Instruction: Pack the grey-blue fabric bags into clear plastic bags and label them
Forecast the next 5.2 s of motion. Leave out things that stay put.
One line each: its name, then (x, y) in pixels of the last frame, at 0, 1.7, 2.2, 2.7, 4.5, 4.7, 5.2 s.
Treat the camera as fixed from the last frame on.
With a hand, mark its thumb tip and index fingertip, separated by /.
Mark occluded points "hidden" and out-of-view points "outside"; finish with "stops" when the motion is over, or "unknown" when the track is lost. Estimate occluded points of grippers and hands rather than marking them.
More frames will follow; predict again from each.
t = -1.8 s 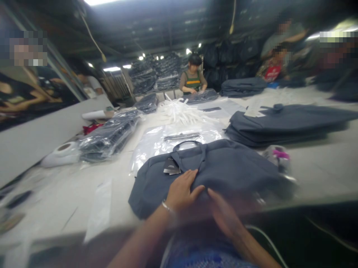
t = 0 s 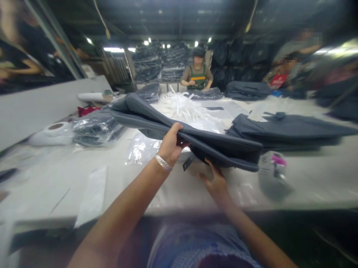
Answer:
grey-blue fabric bag: (187, 138) (183, 178) (185, 180) stops
clear plastic bag: (148, 149) (148, 149) (148, 149) (148, 149) (187, 134) (187, 133) (186, 129)
left hand: (183, 127)/(181, 129) (172, 200)/(171, 198) (183, 207)/(182, 224) (186, 196)/(191, 182) (184, 154)/(186, 153) (187, 148)/(185, 150) (185, 133)/(184, 138)

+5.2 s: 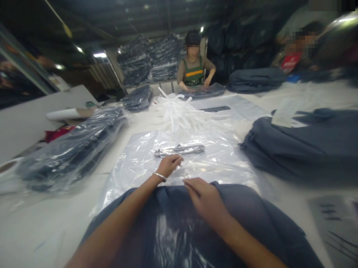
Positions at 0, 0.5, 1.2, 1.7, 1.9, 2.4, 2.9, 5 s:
left hand: (182, 159)/(182, 165) (184, 161)/(184, 164) (168, 155)/(172, 139) (170, 149)/(173, 141) (167, 147)/(170, 142) (165, 167)/(170, 157) (121, 180)/(122, 178) (107, 207)/(110, 202)
right hand: (189, 190)/(182, 184) (184, 167)/(184, 172) (190, 176)/(189, 178) (183, 172)/(180, 170) (199, 173)/(196, 168) (219, 159)/(214, 152) (250, 176)/(248, 172) (264, 183)/(258, 182)

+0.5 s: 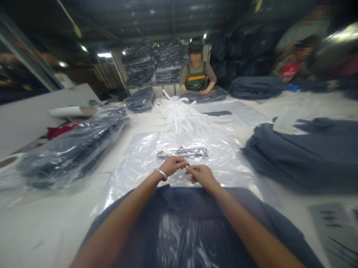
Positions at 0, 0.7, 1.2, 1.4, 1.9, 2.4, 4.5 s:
left hand: (188, 163)/(187, 166) (171, 157)/(176, 141) (173, 150)/(177, 143) (171, 149)/(174, 143) (168, 168)/(174, 158) (123, 180)/(123, 178) (109, 206)/(111, 202)
right hand: (187, 169)/(187, 174) (193, 178)/(191, 181) (187, 174)/(183, 172) (201, 176)/(198, 170) (221, 162)/(216, 155) (252, 180)/(249, 177) (266, 187)/(259, 186)

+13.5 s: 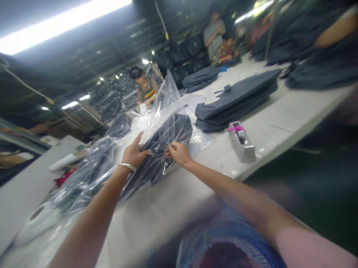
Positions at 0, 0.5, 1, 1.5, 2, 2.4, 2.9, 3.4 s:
grey-blue fabric bag: (150, 158) (143, 154) (151, 154) (160, 181) (155, 179) stops
clear plastic bag: (152, 153) (144, 147) (151, 149) (169, 186) (167, 183) (174, 184) (175, 185) (171, 182)
left hand: (149, 151)/(141, 133) (139, 147)/(132, 133) (147, 159)/(140, 145) (177, 199)/(184, 184) (172, 197)/(178, 187) (175, 241)/(177, 231) (167, 225)/(170, 223) (144, 257)/(130, 242)
right hand: (169, 146)/(166, 150) (146, 146)/(146, 144) (154, 159)/(158, 154) (196, 193)/(194, 193) (195, 197)/(189, 193) (197, 197)/(189, 198) (216, 199)/(210, 202) (191, 202)/(179, 200)

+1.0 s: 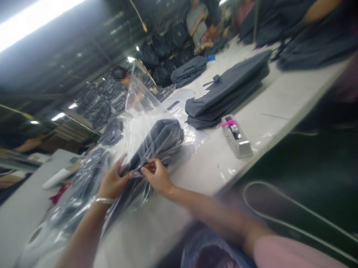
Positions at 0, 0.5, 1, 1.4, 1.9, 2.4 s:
grey-blue fabric bag: (140, 164) (150, 195) (144, 193) stops
clear plastic bag: (139, 158) (164, 195) (162, 192) (169, 191) (172, 191) (165, 190)
left hand: (136, 170)/(127, 155) (175, 206)/(180, 190) (168, 206)/(174, 195) (174, 255)/(175, 244) (167, 234)/(170, 231) outside/(129, 260)
right hand: (142, 169)/(148, 162) (192, 200)/(191, 199) (192, 204)/(185, 200) (195, 202)/(186, 204) (214, 202)/(209, 206) (187, 211)/(174, 211)

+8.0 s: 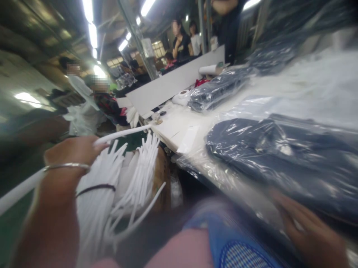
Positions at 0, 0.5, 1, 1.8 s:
white foam strip: (78, 151) (235, 171) (261, 198) (264, 226)
left hand: (108, 144)/(96, 146) (231, 179)/(232, 172) (241, 186)/(250, 187) (250, 218)/(258, 219)
right hand: (280, 212)/(272, 194) (290, 192)/(283, 181) (303, 210)/(301, 191) (291, 191)/(284, 175)

